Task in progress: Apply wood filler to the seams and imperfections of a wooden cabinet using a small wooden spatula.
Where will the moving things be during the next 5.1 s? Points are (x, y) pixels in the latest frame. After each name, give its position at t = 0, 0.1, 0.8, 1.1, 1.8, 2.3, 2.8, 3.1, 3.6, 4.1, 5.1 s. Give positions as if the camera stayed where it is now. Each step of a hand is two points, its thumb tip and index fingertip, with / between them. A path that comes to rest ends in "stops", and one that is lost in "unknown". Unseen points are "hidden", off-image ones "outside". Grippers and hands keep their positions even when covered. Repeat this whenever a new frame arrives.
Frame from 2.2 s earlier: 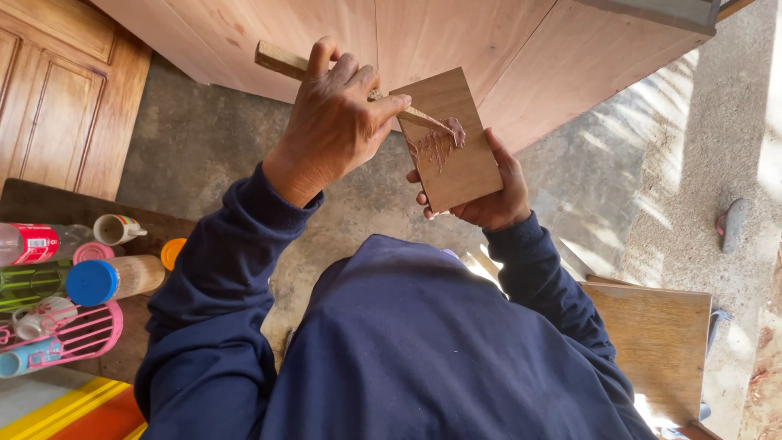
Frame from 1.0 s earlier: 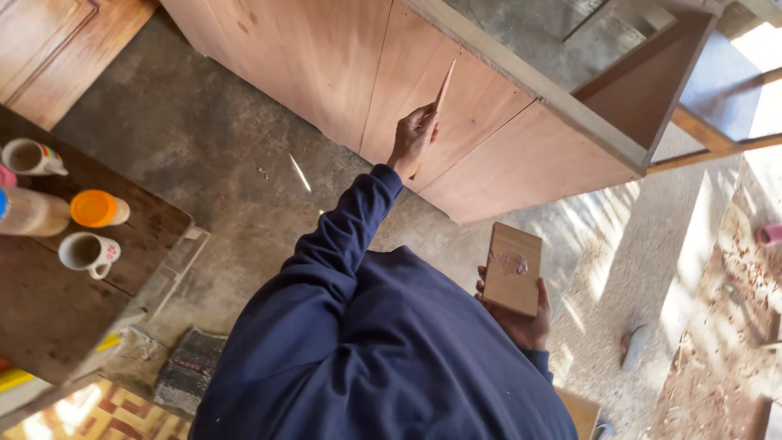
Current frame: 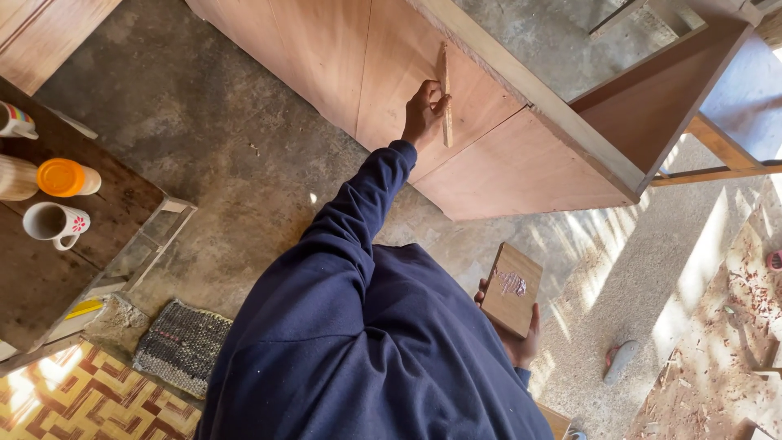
small wooden spatula: (446, 95) (445, 95) (446, 97) (446, 96) (432, 91) (435, 91) (431, 101) (427, 101) (407, 86) (354, 112) (321, 126)
wooden block with filler: (512, 290) (513, 289) (515, 287) (516, 287) (517, 285) (517, 284) (514, 281) (512, 275) (484, 244) (440, 161) (408, 201)
left hand: (450, 97)/(443, 90) (449, 97)/(443, 89) (449, 95)/(444, 88) (450, 95)/(443, 87) (437, 93)/(430, 91) (439, 90)/(433, 91) (435, 98)/(428, 96) (431, 98)/(424, 95) (404, 79)/(414, 70) (348, 116)/(371, 105) (336, 148)/(353, 132)
right hand: (537, 305)/(500, 280) (539, 304)/(502, 279) (540, 300)/(504, 277) (540, 301)/(504, 278) (542, 299)/(503, 275) (541, 297)/(505, 273) (540, 294)/(502, 271) (537, 285)/(499, 263) (515, 253)/(474, 229) (472, 178)/(422, 145) (435, 225)/(394, 183)

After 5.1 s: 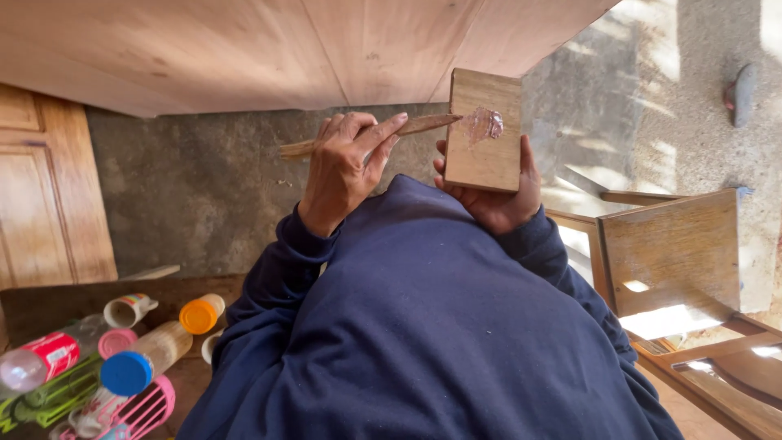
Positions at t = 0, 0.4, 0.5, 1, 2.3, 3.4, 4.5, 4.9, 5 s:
small wooden spatula: (370, 134) (362, 148) (364, 150) (375, 144) (325, 128) (323, 58) (340, 16) stops
wooden block with filler: (484, 131) (470, 134) (467, 135) (481, 136) (459, 150) (465, 142) (517, 127) stops
left hand: (396, 141)/(402, 115) (390, 154)/(395, 132) (391, 155)/(396, 133) (398, 151)/(405, 128) (366, 135)/(370, 127) (314, 46)/(327, 36) (338, 9)/(335, 5) (339, 4)/outside (339, 3)/outside
right hand: (527, 131)/(458, 125) (511, 132)/(445, 132) (510, 132)/(443, 134) (518, 137)/(456, 136) (501, 140)/(435, 151) (502, 132)/(442, 144) (557, 117)/(494, 130) stops

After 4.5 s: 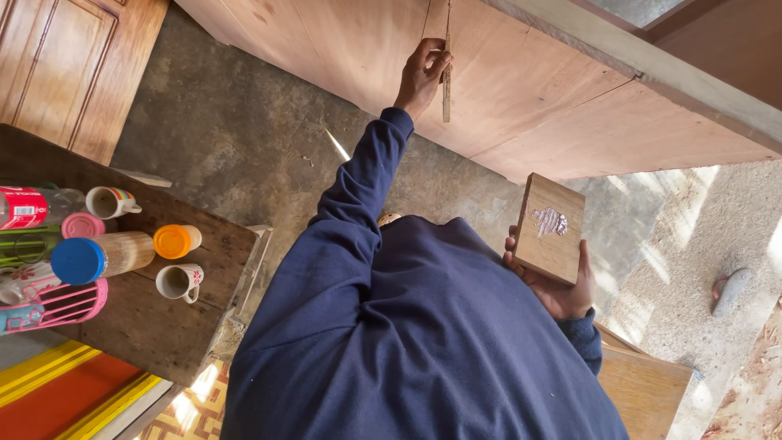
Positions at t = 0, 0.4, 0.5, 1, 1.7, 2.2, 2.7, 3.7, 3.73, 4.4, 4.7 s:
small wooden spatula: (447, 59) (450, 56) (450, 56) (443, 46) (424, 53) (428, 45) (425, 36) (413, 22) (414, 21) (392, 34) (400, 37)
left hand: (449, 53)/(448, 48) (452, 49)/(450, 42) (453, 48)/(450, 42) (449, 44)/(444, 40) (428, 50)/(426, 42) (424, 26)/(426, 19) (424, 23)/(422, 10) (418, 24)/(414, 12) (419, 23)/(415, 11) (397, 40)/(392, 30) (396, 38)/(402, 23)
right hand: (587, 238)/(528, 220) (588, 239)/(530, 221) (589, 238)/(530, 221) (591, 236)/(532, 218) (597, 228)/(537, 213) (593, 229)/(533, 216) (586, 234)/(533, 216) (583, 224)/(529, 208) stops

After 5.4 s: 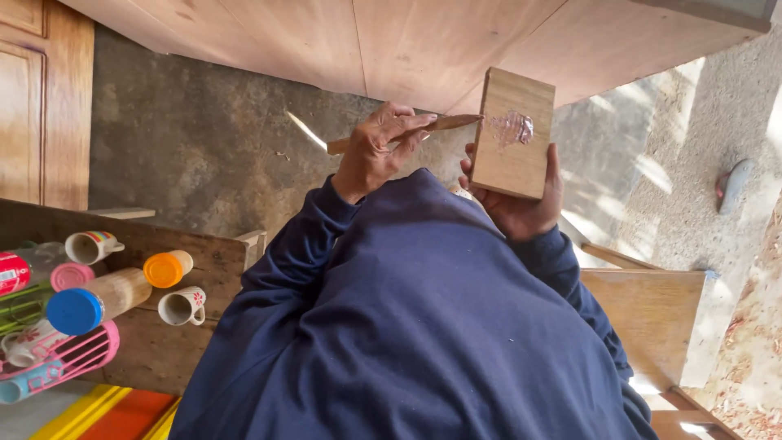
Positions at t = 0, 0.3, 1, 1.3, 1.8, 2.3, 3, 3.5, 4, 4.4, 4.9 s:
small wooden spatula: (406, 131) (410, 142) (401, 147) (396, 147) (372, 123) (362, 79) (361, 104) (344, 76) (343, 23) outside outside
wooden block with filler: (513, 133) (502, 143) (500, 150) (490, 154) (495, 154) (480, 155) (472, 162) (477, 157) (495, 158) (508, 165) (513, 169)
left hand: (425, 134)/(434, 115) (431, 147)/(440, 129) (409, 150)/(424, 140) (409, 146)/(425, 140) (379, 124)/(397, 116) (401, 112)/(410, 107) (399, 134)/(406, 133) (347, 85)/(361, 75) (331, 7)/outside outside outside
right hand: (559, 142)/(489, 129) (542, 154)/(480, 141) (542, 161)/(472, 144) (532, 160)/(466, 150) (540, 160)/(470, 146) (525, 158)/(456, 148) (511, 163)/(449, 158) (517, 156)/(453, 153) (534, 161)/(474, 156) (548, 170)/(489, 163) (552, 173)/(493, 165)

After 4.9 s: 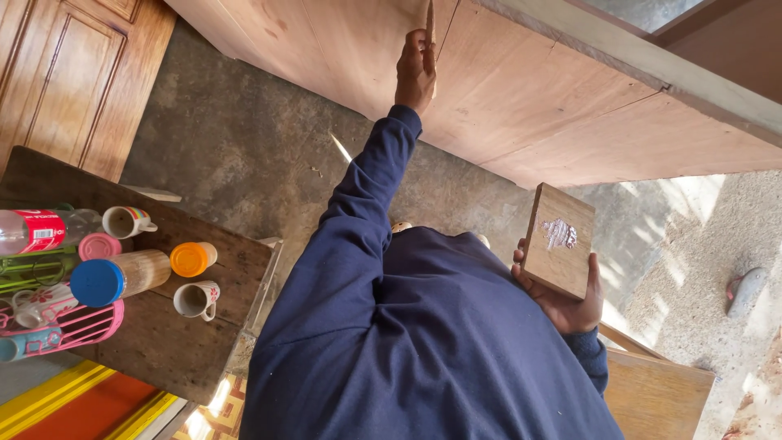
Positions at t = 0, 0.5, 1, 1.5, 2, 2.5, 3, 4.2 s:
small wooden spatula: (430, 46) (431, 39) (431, 37) (429, 34) (421, 50) (442, 98) (439, 175) (465, 159)
wooden block with filler: (558, 241) (557, 238) (555, 235) (554, 232) (555, 232) (550, 226) (531, 219) (516, 225)
left hand: (433, 43)/(431, 37) (433, 41)/(431, 32) (434, 40)/(431, 32) (433, 37)/(427, 30) (425, 48)/(421, 41) (441, 88)/(445, 77) (458, 175)/(475, 171) (486, 172)/(500, 180)
right hand: (597, 253)/(538, 233) (595, 250)/(537, 231) (594, 245)/(538, 227) (593, 243)/(537, 226) (594, 242)/(536, 225) (588, 236)/(528, 218) (574, 229)/(507, 213) (561, 231)/(493, 220)

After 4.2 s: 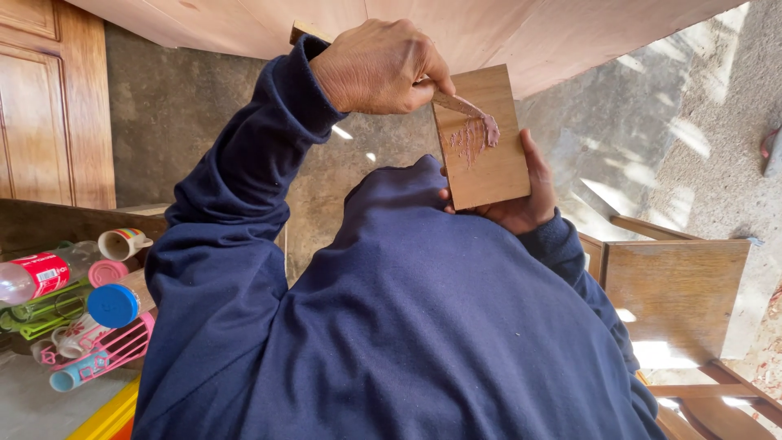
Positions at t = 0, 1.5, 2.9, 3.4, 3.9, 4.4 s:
small wooden spatula: (397, 77) (368, 151) (434, 164) (351, 169) (266, 137) (247, 132)
wooden block with filler: (481, 137) (477, 130) (540, 142) (485, 144) (421, 171) (395, 178)
left hand: (423, 85)/(443, 91) (409, 150)/(426, 124) (447, 168)/(465, 150) (382, 169)/(397, 151) (314, 147)/(328, 135) (300, 145)/(303, 142)
right hand: (530, 129)/(457, 140) (527, 112)/(453, 136) (586, 140)/(510, 150) (529, 145)/(454, 151) (464, 167)/(394, 171) (434, 173)/(371, 173)

